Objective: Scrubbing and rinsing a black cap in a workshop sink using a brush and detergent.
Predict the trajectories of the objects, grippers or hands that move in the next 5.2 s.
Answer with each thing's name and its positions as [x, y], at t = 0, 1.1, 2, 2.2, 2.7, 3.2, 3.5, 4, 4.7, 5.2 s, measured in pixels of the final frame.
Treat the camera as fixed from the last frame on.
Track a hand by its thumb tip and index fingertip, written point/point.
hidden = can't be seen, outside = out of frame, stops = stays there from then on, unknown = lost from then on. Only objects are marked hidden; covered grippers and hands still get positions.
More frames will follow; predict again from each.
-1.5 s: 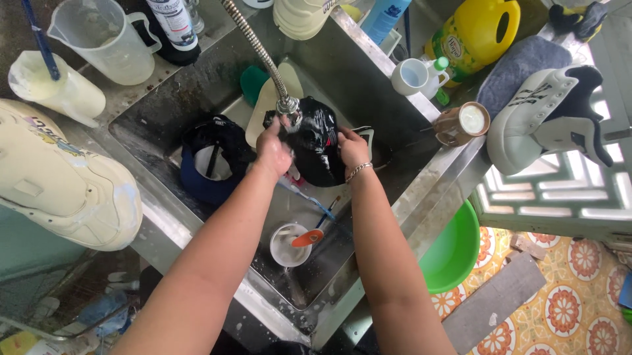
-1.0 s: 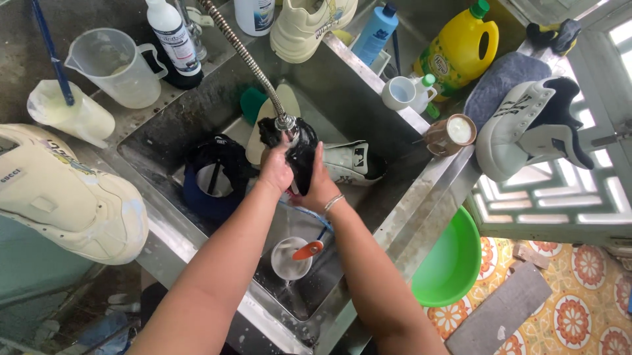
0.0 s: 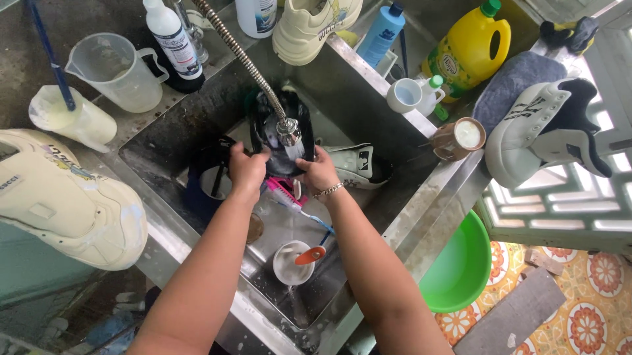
black baseball cap: [281, 133] [300, 169] [315, 152] [310, 149] [284, 155] [317, 172] [327, 165] [336, 163] [327, 181] [287, 155]
left hand: [263, 145]/[240, 134] [274, 141]/[275, 143] [291, 154]/[288, 127] [288, 152]/[282, 113] [267, 152]/[259, 113] [286, 168]/[286, 151] [288, 143]/[293, 154] [300, 164]/[293, 158] [309, 143]/[320, 147] [272, 135]/[282, 133]
right hand: [296, 158]/[297, 146] [321, 191]/[315, 176] [343, 175]/[348, 160] [336, 174]/[343, 159] [312, 170]/[311, 165] [343, 168]/[348, 161] [360, 165]/[364, 155] [366, 164]/[370, 153] [305, 246]/[308, 225] [335, 201]/[309, 174]

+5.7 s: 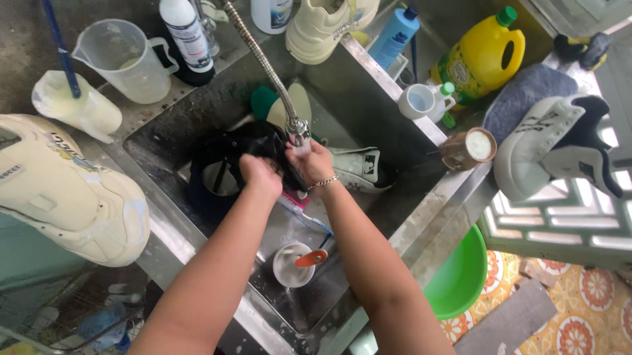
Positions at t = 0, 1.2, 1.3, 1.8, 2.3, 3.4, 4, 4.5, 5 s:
black baseball cap: [265, 150] [284, 166] [288, 162] [285, 164] [284, 166] [316, 145] [318, 147] [319, 164] [317, 155]
left hand: [252, 150]/[265, 144] [316, 137]/[318, 143] [318, 141]/[318, 140] [317, 126]/[316, 138] [318, 120]/[309, 132] [296, 142]/[304, 131] [301, 149]/[306, 125] [308, 148]/[296, 128] [291, 130]/[299, 121]
right hand: [297, 148]/[293, 139] [307, 190]/[307, 182] [311, 182]/[312, 176] [308, 182]/[307, 175] [303, 182]/[303, 174] [327, 161]/[330, 144] [332, 159]/[335, 143] [336, 171]/[344, 145] [337, 166]/[348, 146]

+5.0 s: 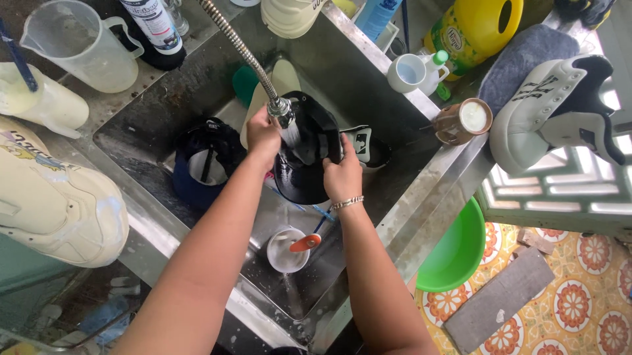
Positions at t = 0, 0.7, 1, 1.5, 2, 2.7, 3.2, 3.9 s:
black baseball cap: [305, 146] [275, 152] [278, 153] [281, 160] [299, 157] [304, 171] [291, 165] [273, 166]
left hand: [277, 119]/[285, 109] [256, 135]/[244, 99] [254, 137]/[245, 98] [270, 145]/[257, 115] [279, 150]/[287, 114] [274, 124]/[268, 123] [249, 118]/[267, 129] [229, 111]/[243, 121]
right hand: [327, 158]/[338, 135] [271, 148]/[303, 146] [295, 145]/[309, 137] [306, 144]/[309, 130] [325, 152]/[330, 135] [328, 149]/[331, 136] [308, 145]/[313, 134] [293, 142]/[298, 131]

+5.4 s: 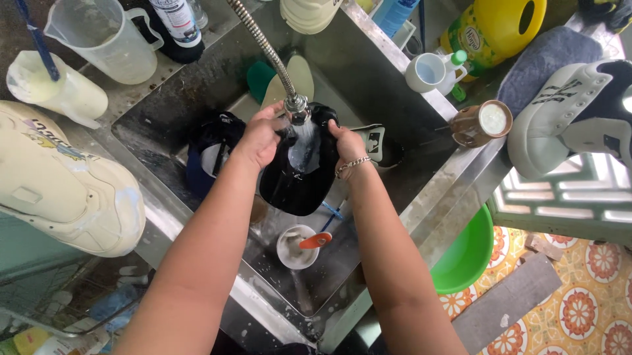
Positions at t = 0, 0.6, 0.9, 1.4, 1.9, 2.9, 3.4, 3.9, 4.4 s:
black baseball cap: [301, 158] [301, 160] [309, 156] [309, 144] [301, 136] [307, 119] [292, 141] [311, 130] [264, 125]
left hand: [285, 121]/[290, 101] [290, 106]/[279, 134] [287, 107]/[290, 126] [293, 126]/[295, 109] [280, 125]/[278, 117] [276, 116]/[279, 107] [287, 141]/[257, 128] [303, 125]/[319, 121] [251, 131]/[259, 129]
right hand: [330, 120]/[321, 126] [332, 117]/[323, 126] [338, 114]/[325, 122] [345, 113]/[329, 113] [326, 124]/[327, 118] [309, 131]/[309, 128] [306, 144]/[312, 137] [307, 137]/[315, 122] [302, 135]/[298, 113]

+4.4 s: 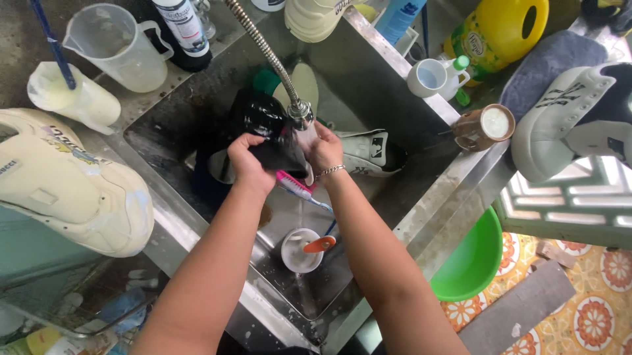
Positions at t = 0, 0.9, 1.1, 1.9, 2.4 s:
black baseball cap: [270, 128] [317, 124] [328, 125] [345, 195] [350, 194]
left hand: [258, 135]/[265, 132] [284, 154]/[286, 140] [281, 135]/[285, 134] [296, 120]/[301, 113] [294, 136]/[290, 125]
right hand: [307, 138]/[303, 117] [327, 121]/[325, 116] [344, 117]/[327, 115] [368, 183]/[360, 176] [381, 184]/[368, 174]

